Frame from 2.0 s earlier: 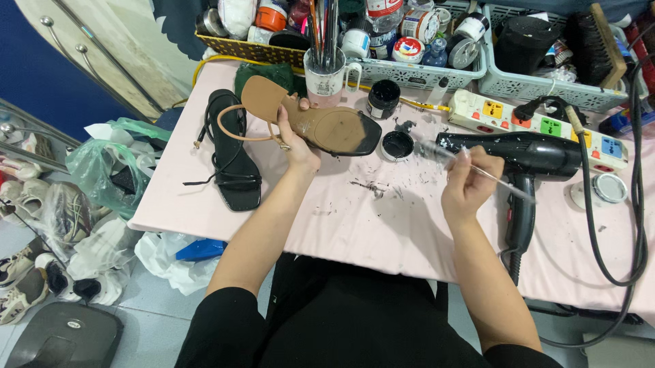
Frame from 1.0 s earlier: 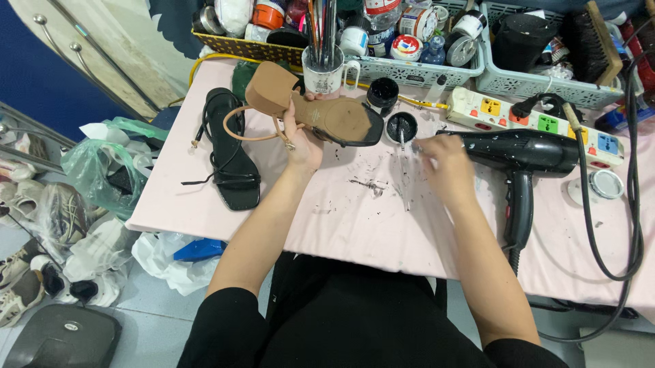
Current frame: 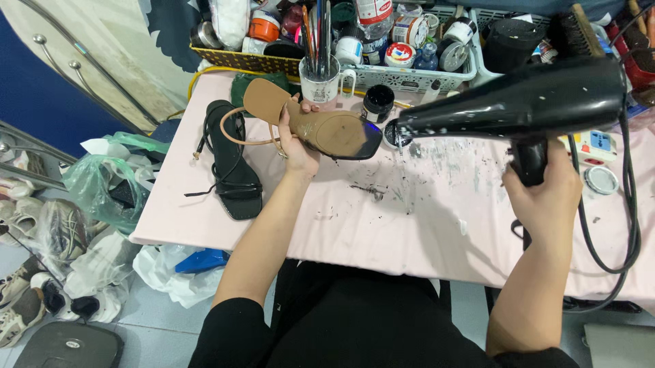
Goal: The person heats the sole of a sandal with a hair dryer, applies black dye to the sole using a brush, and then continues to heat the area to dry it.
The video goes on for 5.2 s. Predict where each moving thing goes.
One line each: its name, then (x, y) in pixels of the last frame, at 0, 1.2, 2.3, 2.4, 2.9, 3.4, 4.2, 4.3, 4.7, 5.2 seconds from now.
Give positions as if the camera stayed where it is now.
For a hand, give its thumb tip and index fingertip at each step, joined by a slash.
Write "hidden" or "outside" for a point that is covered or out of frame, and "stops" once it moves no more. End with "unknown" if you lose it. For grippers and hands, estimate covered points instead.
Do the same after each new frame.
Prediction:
black hair dryer: (524, 104) (496, 120) (493, 121) (487, 115) (485, 111) (477, 127) (476, 126) (480, 125) (473, 138) (476, 135)
right hand: (509, 169)/(534, 146) (497, 163)/(512, 154) (485, 153)/(507, 147) (482, 148)/(503, 141) (480, 144)/(502, 136) (473, 157)/(492, 152) (468, 148)/(485, 144) (471, 148)/(489, 145) (470, 159)/(487, 149) (469, 152)/(489, 140)

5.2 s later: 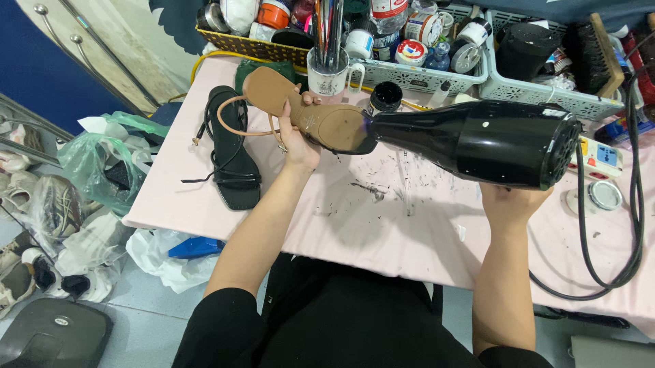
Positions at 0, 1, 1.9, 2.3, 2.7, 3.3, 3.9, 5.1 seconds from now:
black hair dryer: (489, 142) (496, 150) (501, 153) (494, 153) (492, 152) (491, 152) (514, 124) (521, 159)
right hand: (478, 158)/(501, 148) (481, 160)/(506, 150) (484, 165)/(511, 155) (480, 164)/(505, 154) (479, 162)/(500, 153) (481, 162)/(502, 153) (498, 168)/(515, 160) (401, 179)/(413, 162)

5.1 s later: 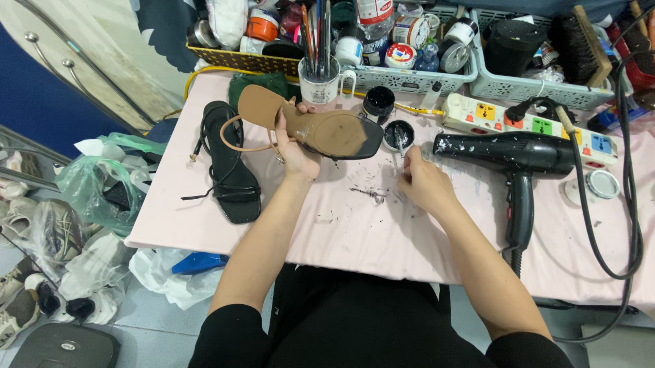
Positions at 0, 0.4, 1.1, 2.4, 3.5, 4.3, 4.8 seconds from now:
thin paintbrush: (402, 164) (437, 131) (493, 154) (414, 192) (432, 186) (431, 194) (425, 203)
right hand: (399, 180)/(409, 163) (444, 150)/(437, 137) (479, 146)/(485, 149) (403, 187)/(415, 186) (417, 180)/(431, 178) (414, 190)/(427, 188) (411, 199)/(421, 197)

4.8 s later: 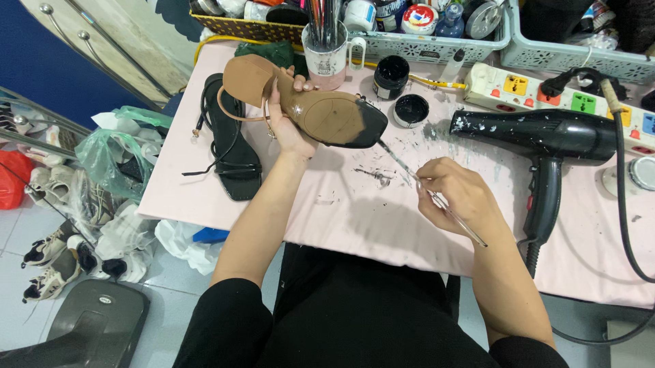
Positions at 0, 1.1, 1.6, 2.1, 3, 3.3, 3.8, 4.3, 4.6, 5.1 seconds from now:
tan heeled sandal: (303, 107) (302, 108) (304, 108) (304, 110) (301, 109) (301, 110) (310, 107) (327, 113) (332, 118) (323, 113)
thin paintbrush: (431, 192) (434, 184) (442, 180) (437, 183) (440, 177) (428, 181) (473, 122) (447, 109) (447, 106) (463, 148)
left hand: (275, 85)/(290, 72) (275, 84)/(289, 72) (275, 85)/(291, 73) (275, 87)/(290, 76) (271, 86)/(285, 75) (269, 85)/(284, 74) (280, 83)/(299, 71) (305, 87)/(323, 80) (315, 90)/(334, 85) (299, 86)/(318, 84)
right hand: (420, 184)/(429, 183) (420, 176)/(431, 174) (426, 169)/(439, 170) (424, 173)/(437, 176) (430, 169)/(443, 173) (433, 179)/(440, 181) (464, 117)/(469, 119) (427, 109)/(433, 108) (428, 111)/(433, 109) (464, 140)/(477, 146)

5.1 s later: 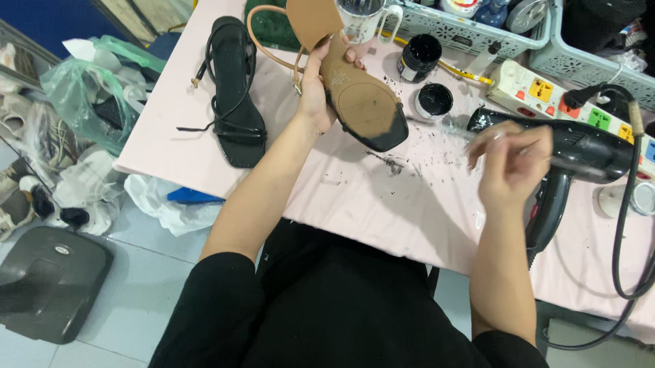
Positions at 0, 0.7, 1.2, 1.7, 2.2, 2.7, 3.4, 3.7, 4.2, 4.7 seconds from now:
tan heeled sandal: (346, 80) (339, 72) (340, 74) (341, 76) (342, 77) (342, 75) (347, 75) (346, 73) (348, 60) (352, 43)
thin paintbrush: (496, 143) (455, 173) (475, 159) (440, 171) (438, 179) (425, 183) (465, 169) (429, 186) (513, 119) (495, 89)
left hand: (325, 42)/(346, 44) (315, 36)/(333, 34) (315, 41)/(335, 34) (316, 44)/(334, 35) (315, 47)/(334, 36) (316, 46)/(334, 35) (318, 47)/(338, 35) (318, 47)/(336, 36) (320, 39)/(337, 18) (324, 24)/(338, 3)
right hand: (501, 135)/(511, 143) (433, 151)/(448, 156) (458, 139)/(465, 149) (435, 148)/(440, 166) (432, 148)/(438, 168) (420, 155)/(430, 174) (454, 144)/(459, 159) (428, 156)/(435, 174) (511, 109)/(506, 118) (472, 78)/(478, 87)

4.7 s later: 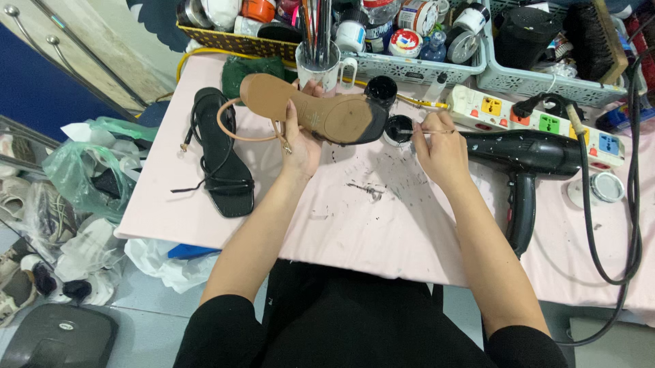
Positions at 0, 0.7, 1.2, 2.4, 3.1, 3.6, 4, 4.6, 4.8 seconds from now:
tan heeled sandal: (313, 110) (302, 118) (292, 109) (307, 101) stops
thin paintbrush: (440, 132) (423, 114) (416, 127) (427, 149) (385, 176) (380, 174) (393, 169) (401, 162) (413, 150)
left hand: (287, 101)/(297, 81) (275, 108)/(283, 96) (266, 98)/(276, 87) (275, 91)/(288, 78) stops
right hand: (419, 125)/(426, 132) (409, 107)/(414, 111) (405, 122)/(408, 128) (408, 135)/(412, 136) (372, 157)/(380, 159) (370, 158)/(376, 159) (383, 149)/(386, 151) (383, 150)/(385, 152) (400, 138)/(402, 139)

